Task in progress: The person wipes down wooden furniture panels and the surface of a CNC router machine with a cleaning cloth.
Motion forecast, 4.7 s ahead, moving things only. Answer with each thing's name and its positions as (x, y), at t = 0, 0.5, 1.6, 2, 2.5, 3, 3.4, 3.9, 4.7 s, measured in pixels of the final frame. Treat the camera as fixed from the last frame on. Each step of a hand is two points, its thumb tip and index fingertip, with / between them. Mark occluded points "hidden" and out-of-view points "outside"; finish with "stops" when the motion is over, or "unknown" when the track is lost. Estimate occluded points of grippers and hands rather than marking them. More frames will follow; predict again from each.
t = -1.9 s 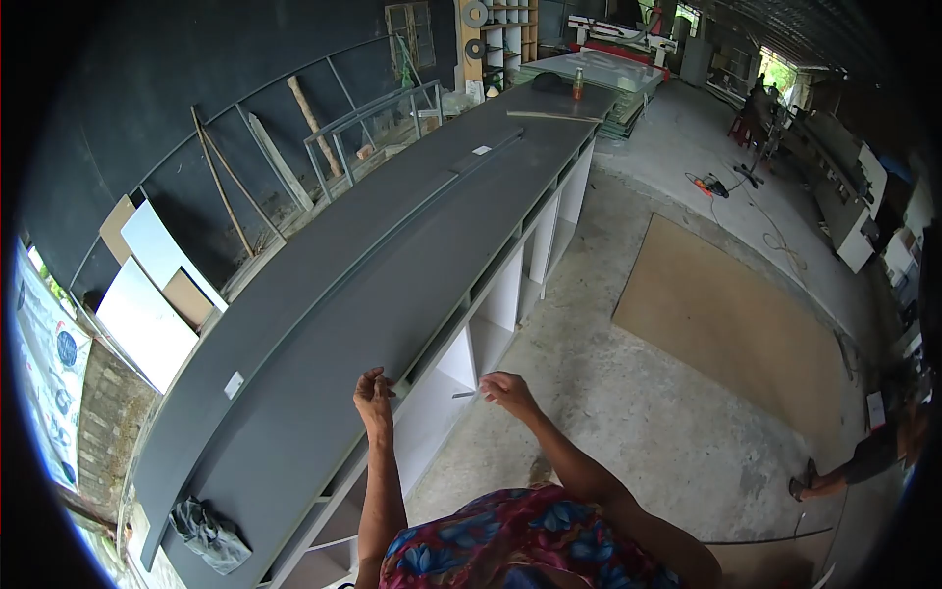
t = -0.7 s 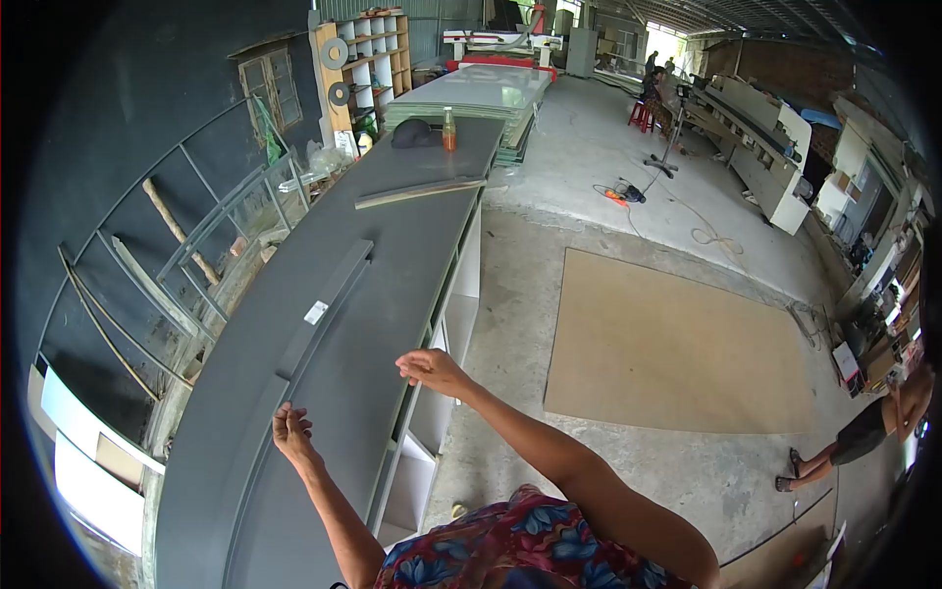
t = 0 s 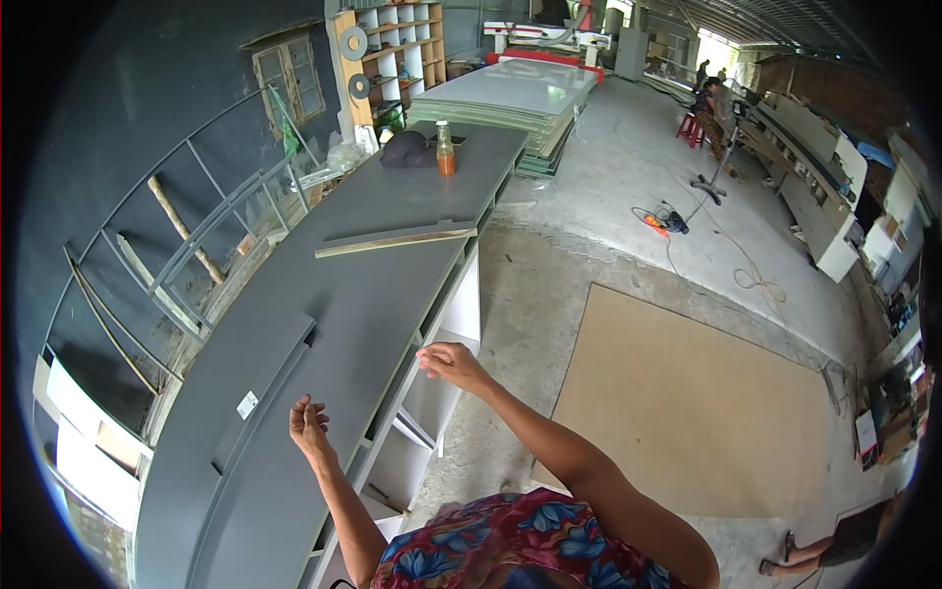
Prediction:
left hand: (308, 404)/(309, 397) (300, 333)/(297, 329) (473, 149)/(472, 149) (506, 128)/(505, 128) (510, 99)/(510, 99) (512, 99)/(512, 100) (532, 93)/(530, 94) (548, 89)/(546, 89) (562, 118)/(551, 116)
right hand: (423, 357)/(418, 357) (486, 286)/(480, 290) (532, 152)/(528, 156) (554, 147)/(549, 152) (563, 127)/(560, 131) (555, 116)/(552, 120) (566, 104)/(563, 108) (574, 95)/(571, 99) (566, 107)/(558, 105)

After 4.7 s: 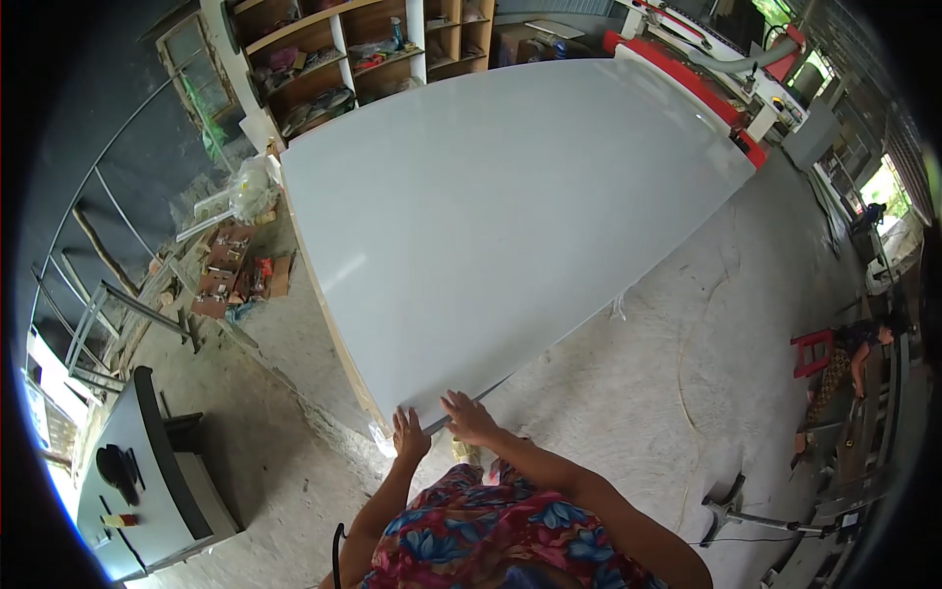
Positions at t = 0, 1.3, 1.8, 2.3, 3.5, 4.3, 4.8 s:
left hand: (425, 436)/(410, 409) (478, 402)/(442, 389) (476, 425)/(446, 413) (365, 563)/(344, 565) outside outside outside
right hand: (449, 425)/(444, 397) (627, 252)/(639, 239) (506, 301)/(515, 272) unknown

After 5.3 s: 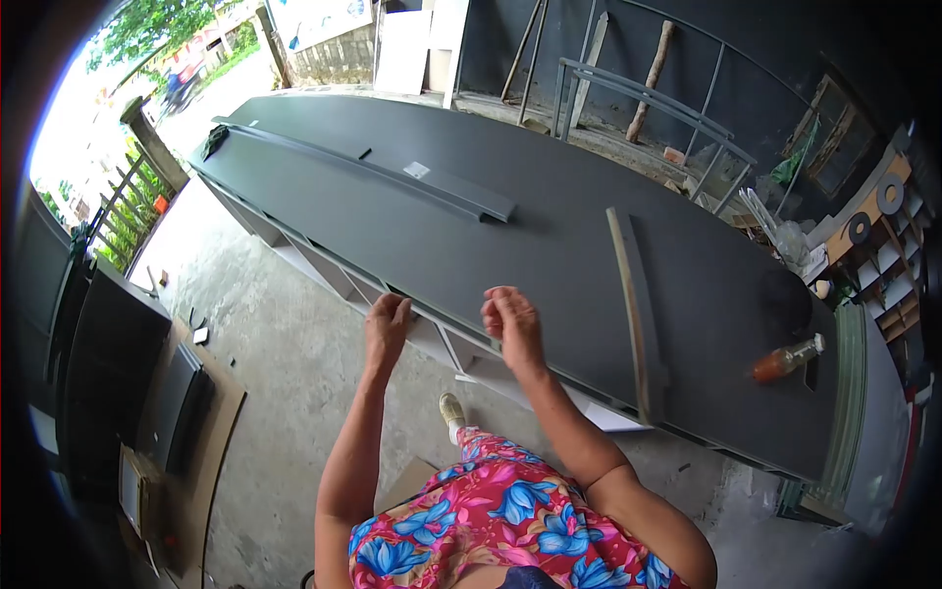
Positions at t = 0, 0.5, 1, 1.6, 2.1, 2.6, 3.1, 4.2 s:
grey-green cleaning cloth: (215, 140) (215, 140) (215, 140) (215, 140) (219, 140) (227, 140) (243, 169) (508, 362)
left hand: (408, 299)/(405, 306) (313, 219)/(311, 225) (236, 203)/(237, 205) (214, 163)/(214, 160) (217, 151)/(206, 148) (224, 145)/(221, 141) (236, 179)/(234, 169) (497, 351)/(518, 335)
right hand: (501, 290)/(489, 297) (382, 202)/(376, 206) (281, 187)/(278, 190) (259, 139)/(258, 142) (240, 170)/(242, 173) (225, 191)/(228, 193) (229, 261)/(235, 262) (381, 438)/(387, 437)

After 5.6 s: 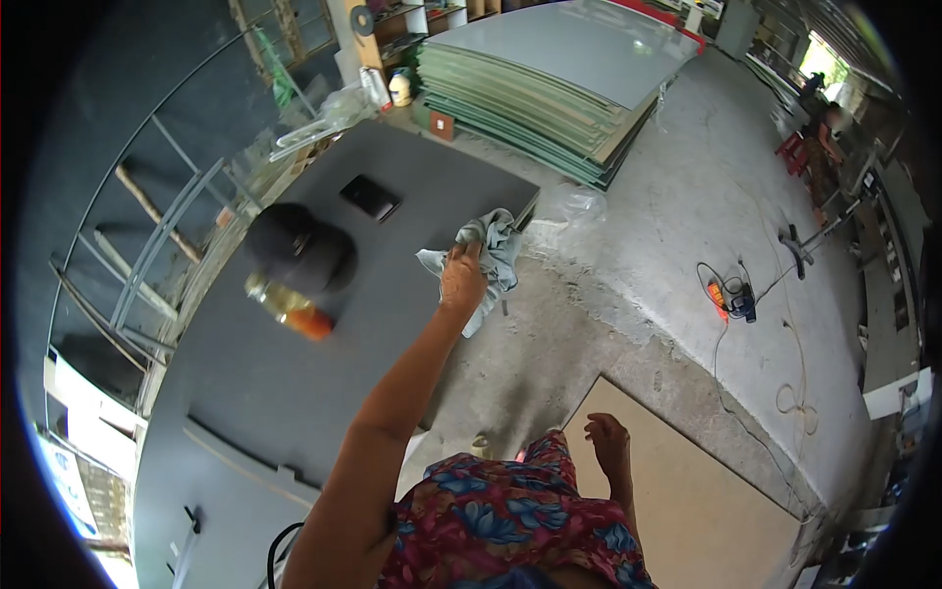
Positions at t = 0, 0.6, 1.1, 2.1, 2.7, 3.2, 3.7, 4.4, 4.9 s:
grey-green cleaning cloth: (489, 258) (582, 163) (622, 89) (643, 77) (627, 59) (599, 44) (609, 33) (615, 51) (603, 28)
left hand: (477, 269)/(480, 243) (542, 179)/(540, 165) (591, 112)/(585, 106) (634, 110)/(615, 92) (622, 98)/(610, 96) (601, 78)/(589, 72) (614, 63)/(605, 55) (623, 87)/(611, 81) (603, 51)/(590, 46)
right hand: (594, 425)/(591, 418) (674, 258)/(671, 254) (669, 175)/(666, 174) (679, 105)/(676, 103) (632, 96)/(621, 77) (600, 76)/(589, 66) (612, 57)/(607, 49) (622, 81)/(611, 71) (601, 50)/(593, 41)

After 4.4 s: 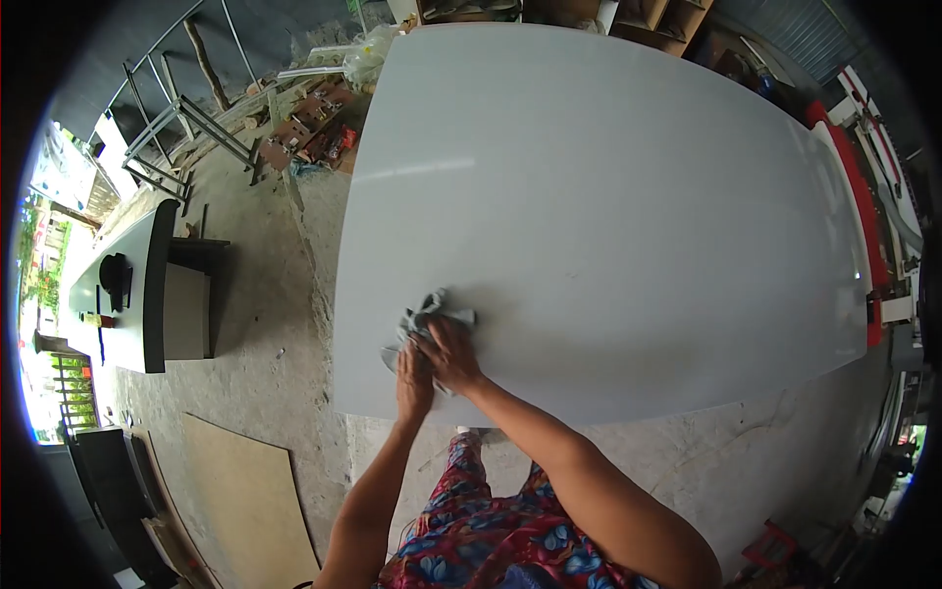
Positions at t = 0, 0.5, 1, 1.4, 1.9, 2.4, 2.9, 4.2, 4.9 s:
grey-green cleaning cloth: (425, 324) (592, 215) (708, 287) (622, 352) (660, 365) (787, 360) (740, 326) (797, 212) (798, 279)
left hand: (427, 368)/(413, 342) (595, 249)/(577, 218) (713, 315)/(716, 286) (613, 399)/(607, 368) (661, 399)/(653, 379) (785, 384)/(788, 365) (738, 359)/(732, 340) (800, 227)/(798, 212) (792, 302)/(794, 286)
right hand: (431, 364)/(417, 335) (592, 246)/(594, 215) (710, 304)/(723, 287) (620, 392)/(624, 366) (665, 401)/(673, 379) (785, 380)/(796, 366) (744, 352)/(745, 335) (798, 228)/(804, 215) (798, 297)/(806, 283)

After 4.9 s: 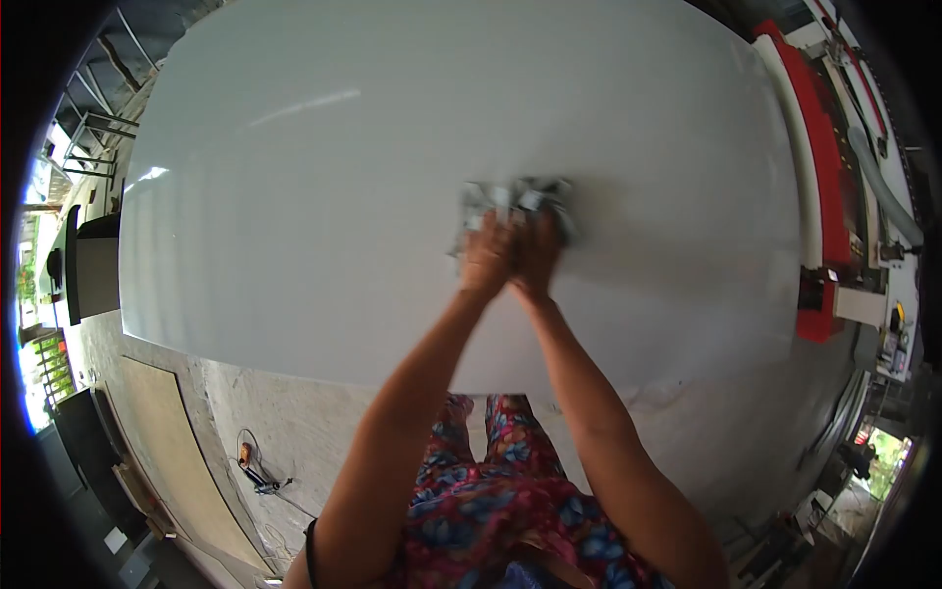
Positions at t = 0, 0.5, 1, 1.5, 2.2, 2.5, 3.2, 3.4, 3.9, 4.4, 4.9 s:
grey-green cleaning cloth: (515, 206) (378, 328) (638, 336) (665, 327) (490, 200) (557, 131) (760, 176) (777, 215) (755, 282) (662, 322) (722, 341)
left hand: (507, 248)/(511, 218) (394, 372)/(376, 350) (625, 376)/(636, 350) (653, 370)/(658, 339) (493, 242)/(478, 219) (556, 165)/(550, 141) (757, 197)/(761, 174) (774, 235)/(782, 218) (750, 307)/(758, 291) (648, 363)/(653, 339) (710, 376)/(720, 353)
right hand: (503, 240)/(528, 214) (392, 369)/(381, 349) (633, 374)/(651, 351) (654, 363)/(677, 340) (498, 237)/(486, 212) (565, 164)/(561, 134) (754, 198)/(767, 180) (772, 235)/(785, 221) (746, 304)/(765, 292) (659, 362)/(672, 337) (716, 376)/(730, 354)

